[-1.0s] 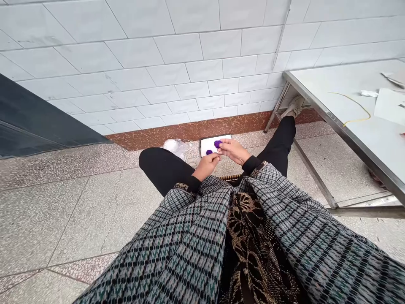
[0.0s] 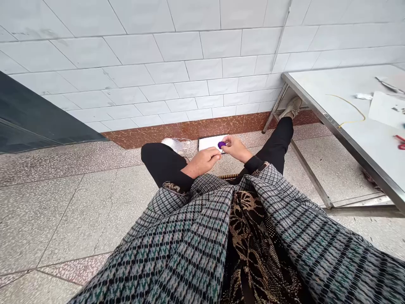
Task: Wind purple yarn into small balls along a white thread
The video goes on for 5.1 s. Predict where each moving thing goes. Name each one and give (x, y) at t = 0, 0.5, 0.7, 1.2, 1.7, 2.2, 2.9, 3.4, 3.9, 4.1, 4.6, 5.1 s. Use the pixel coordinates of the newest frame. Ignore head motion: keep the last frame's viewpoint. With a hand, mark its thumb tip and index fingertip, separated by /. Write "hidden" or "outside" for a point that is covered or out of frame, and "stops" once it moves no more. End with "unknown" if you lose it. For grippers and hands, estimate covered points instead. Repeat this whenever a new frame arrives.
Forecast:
purple yarn ball: (221, 145) (220, 135) (222, 135) (224, 136) (217, 152) (224, 141) (225, 139) (218, 149) (224, 147) (219, 152) (225, 146) (222, 148)
left hand: (219, 155)/(218, 160) (221, 153)/(221, 158) (217, 146)/(217, 152) (225, 155)/(224, 160) (214, 143)/(214, 148) (222, 153)/(220, 159) (222, 156)/(223, 161) (216, 142)/(216, 145) (220, 151)/(220, 156) (216, 143)/(216, 148) (222, 154)/(220, 160) (222, 152)/(221, 157)
right hand: (219, 148)/(221, 143) (218, 140)/(222, 134) (220, 140)/(220, 132) (221, 141)/(226, 136) (216, 156)/(217, 150) (220, 145)/(225, 141) (223, 144)/(227, 139) (217, 153)/(219, 147) (220, 151)/(224, 147) (218, 154)/(220, 150) (221, 150)/(224, 143) (220, 152)/(221, 146)

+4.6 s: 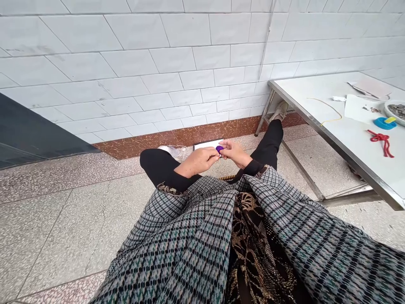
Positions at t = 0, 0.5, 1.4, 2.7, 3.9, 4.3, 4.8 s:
purple yarn ball: (220, 149) (217, 151) (215, 158) (219, 155) (221, 147) (217, 155) (221, 151)
left hand: (217, 157)/(216, 162) (218, 156)/(216, 161) (213, 151)/(213, 155) (216, 153)/(216, 158) (220, 163)/(218, 168) (212, 150)/(212, 155) (218, 157)/(218, 161)
right hand: (217, 153)/(219, 147) (215, 155)/(217, 149) (214, 163)/(215, 157) (216, 159)/(219, 153) (219, 150)/(223, 145) (215, 158)/(218, 152) (218, 156)/(221, 150)

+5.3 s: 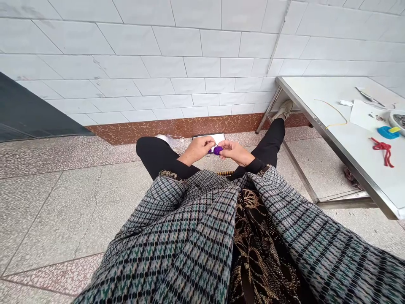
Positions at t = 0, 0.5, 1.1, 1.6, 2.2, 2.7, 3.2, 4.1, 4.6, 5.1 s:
purple yarn ball: (218, 150) (219, 153) (218, 155) (221, 146) (219, 141) (214, 157) (218, 153) (220, 147) stops
left hand: (214, 144)/(213, 149) (215, 145)/(215, 149) (214, 146)/(214, 151) (218, 151)/(218, 156) (217, 155)/(216, 160) (211, 150)/(211, 155) (214, 154)/(215, 159) stops
right hand: (217, 154)/(218, 148) (219, 157)/(220, 150) (218, 159)/(219, 152) (218, 151)/(220, 146) (217, 143)/(221, 139) (215, 160)/(215, 154) (217, 159)/(219, 154) (219, 151)/(220, 144) stops

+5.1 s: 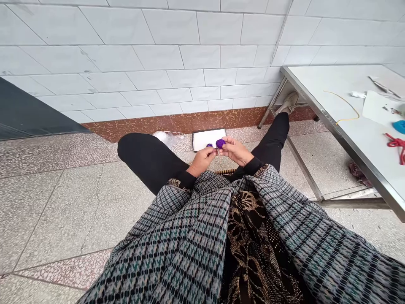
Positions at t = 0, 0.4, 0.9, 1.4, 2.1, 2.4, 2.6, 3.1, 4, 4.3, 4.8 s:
purple yarn ball: (220, 144) (219, 151) (222, 143) (221, 152) (220, 156) (220, 147) (226, 143) (224, 142) (225, 146) (219, 155) (226, 147)
left hand: (216, 153)/(216, 157) (215, 151)/(216, 155) (214, 154)/(214, 158) (217, 151)/(216, 156) (218, 152)/(217, 156) (217, 149)/(217, 152) (223, 157)/(223, 162) (219, 153)/(219, 157) (223, 157)/(222, 162) (216, 149)/(217, 152) (222, 156)/(222, 161)
right hand: (219, 148)/(221, 143) (218, 155)/(219, 149) (219, 145)/(220, 140) (220, 155)/(220, 150) (219, 159)/(219, 154) (220, 150)/(221, 145) (222, 146)/(226, 142) (222, 146)/(224, 142) (223, 149)/(226, 144) (219, 158)/(219, 152) (223, 150)/(226, 146)

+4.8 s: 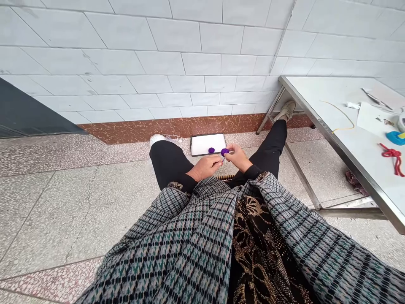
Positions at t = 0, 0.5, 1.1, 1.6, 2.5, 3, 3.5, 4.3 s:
purple yarn ball: (225, 152) (225, 147) (224, 146) (218, 161) (226, 149) (222, 150) (223, 154) (218, 159)
left hand: (220, 162)/(220, 166) (221, 162)/(219, 167) (218, 159)/(218, 163) (215, 155)/(214, 160) (222, 163)/(220, 168) (218, 158)/(218, 163) (220, 161)/(220, 166) (215, 154)/(216, 158)
right hand: (222, 155)/(224, 151) (223, 150)/(226, 146) (223, 150)/(224, 147) (218, 165)/(218, 159) (221, 151)/(226, 147) (220, 154)/(221, 148) (220, 158)/(221, 154) (217, 162)/(218, 157)

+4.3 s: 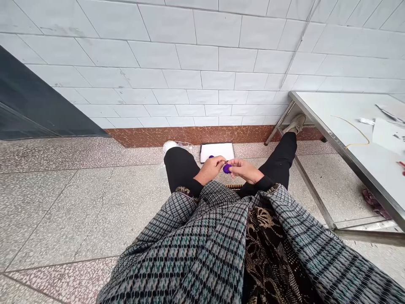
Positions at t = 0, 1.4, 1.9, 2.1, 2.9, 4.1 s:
purple yarn ball: (227, 168) (231, 161) (229, 167) (234, 158) stops
left hand: (225, 163)/(226, 167) (227, 167)/(225, 172) (224, 162)/(224, 168) (231, 170)/(229, 176) stops
right hand: (226, 171)/(228, 166) (230, 163)/(232, 158) (227, 170)/(227, 165) (231, 161)/(234, 158) stops

